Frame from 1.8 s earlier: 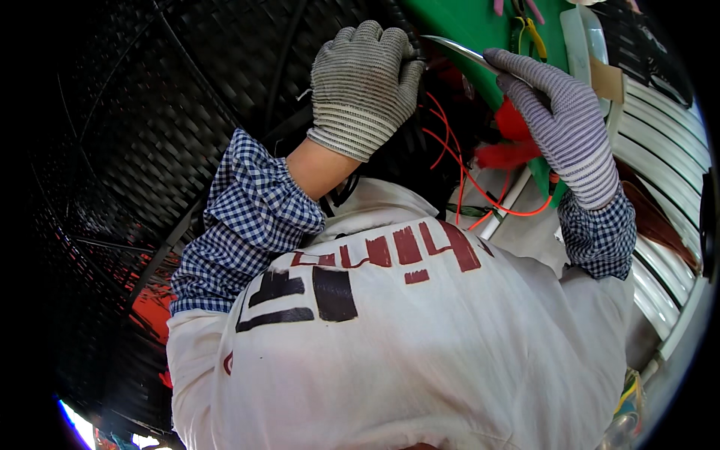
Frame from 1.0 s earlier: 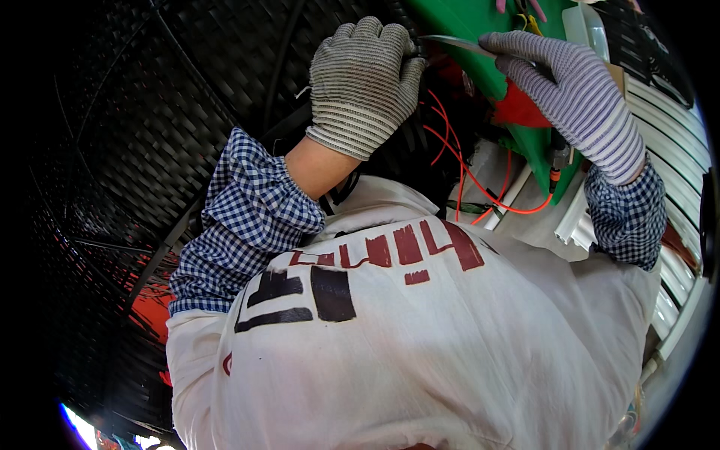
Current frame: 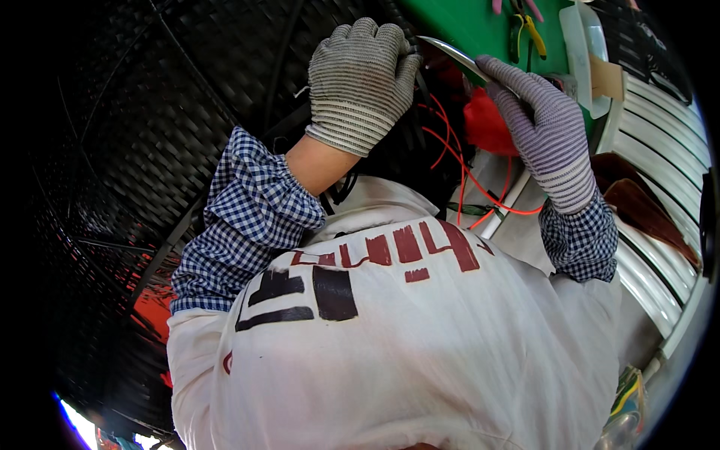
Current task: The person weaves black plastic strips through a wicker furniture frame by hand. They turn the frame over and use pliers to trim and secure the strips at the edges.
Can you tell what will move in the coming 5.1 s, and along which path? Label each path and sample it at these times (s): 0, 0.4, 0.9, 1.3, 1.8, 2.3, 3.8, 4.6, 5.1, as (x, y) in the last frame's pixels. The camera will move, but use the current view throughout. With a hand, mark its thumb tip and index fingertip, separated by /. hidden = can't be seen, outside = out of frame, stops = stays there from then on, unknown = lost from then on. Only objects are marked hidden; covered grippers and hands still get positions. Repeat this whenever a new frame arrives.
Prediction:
curved metal weaving tool with red cloth: (481, 72) (483, 61) (464, 83) (495, 78) (486, 63) (485, 61) (478, 69) (482, 52) (472, 85)
left hand: (415, 53)/(395, 47) (414, 52)/(396, 44) (420, 63)/(408, 58) (416, 51)/(402, 47) (415, 51)/(401, 46) (416, 53)/(402, 48) (415, 56)/(403, 51) (414, 55)/(404, 52) (423, 69)/(415, 68)
right hand: (496, 89)/(485, 60) (495, 73)/(480, 46) (473, 103)/(470, 75) (505, 95)/(502, 64) (500, 75)/(487, 51) (492, 69)/(483, 48) (495, 84)/(486, 58) (499, 65)/(490, 47) (486, 103)/(486, 77)

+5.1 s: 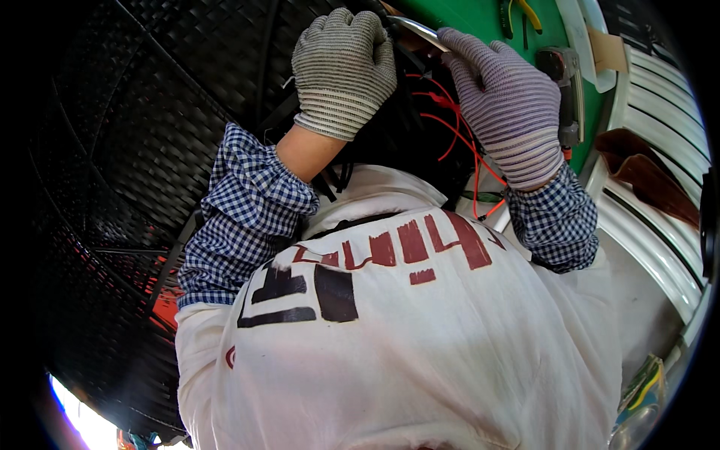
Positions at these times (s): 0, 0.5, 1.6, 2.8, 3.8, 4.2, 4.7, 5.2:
curved metal weaving tool with red cloth: (442, 46) (428, 49) (478, 10) stops
black plastic weaving strip: hidden hidden (442, 27) (418, 30) (427, 40) (424, 35) (420, 41) (418, 35)
left hand: (385, 37)/(374, 37) (392, 38)/(380, 37) (422, 35)/(422, 14) (409, 41)/(401, 26) (414, 49)/(419, 24) (410, 46)/(412, 25) (404, 46)/(403, 27) (403, 43)/(399, 26)
right hand: (451, 57)/(447, 32) (453, 67)/(454, 41) (478, 62)/(475, 37) (438, 39)/(433, 26) (437, 51)/(433, 47) (437, 44)/(434, 41) (452, 51)/(437, 40) (436, 51)/(424, 38)

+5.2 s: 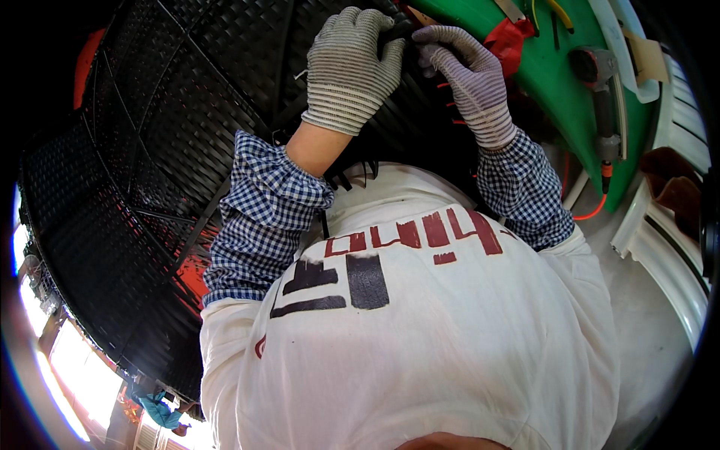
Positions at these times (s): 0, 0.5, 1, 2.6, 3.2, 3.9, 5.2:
black plastic weaving strip: (405, 32) (392, 34) (383, 41) (355, 48) (355, 42) (368, 44) (355, 40)
left hand: (391, 40)/(382, 24) (378, 45)/(368, 29) (370, 49)/(357, 31) (345, 60)/(331, 47) (345, 53)/(328, 39) (359, 56)/(341, 38) (346, 50)/(334, 41)
right hand: (426, 46)/(415, 33) (418, 37)/(407, 33) (395, 42)/(393, 51) (368, 44)/(372, 47) (371, 39)/(372, 46) (379, 41)/(379, 46) (365, 37)/(365, 42)

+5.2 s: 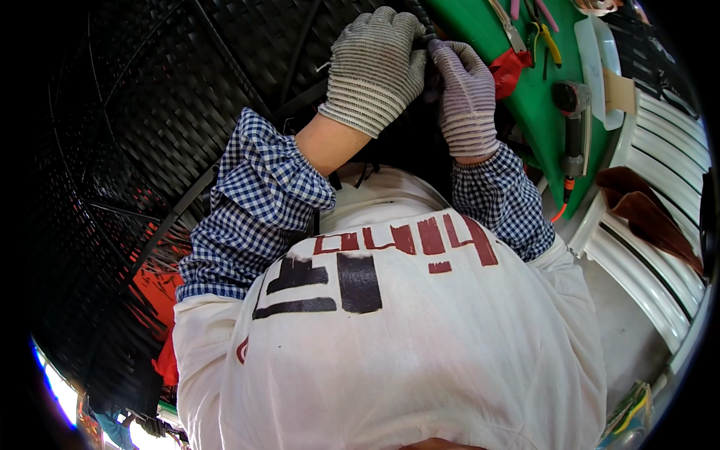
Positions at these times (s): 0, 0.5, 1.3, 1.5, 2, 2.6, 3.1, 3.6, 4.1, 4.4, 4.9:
black plastic weaving strip: (425, 40) (428, 41) (433, 41) (429, 41) (431, 44) (426, 36) (426, 35) (430, 24) (430, 24) (429, 26) (445, 15)
left hand: (417, 47)/(410, 34) (420, 49)/(411, 37) (425, 50)/(414, 34) (423, 50)/(413, 36) (423, 53)/(414, 41) (419, 45)/(410, 33) (416, 41)/(412, 24) (426, 34)/(417, 15) (433, 35)/(419, 16) (432, 36)/(416, 19) (449, 22)/(435, 6)
right hand: (434, 41)/(426, 44) (439, 45)/(432, 48) (439, 41)/(433, 41) (439, 45)/(434, 42) (437, 48)/(434, 44) (436, 39)/(435, 39) (435, 37)/(438, 36) (487, 8)/(485, 4) (478, 2)/(479, 0) (462, 11)/(458, 4) (492, 10)/outside

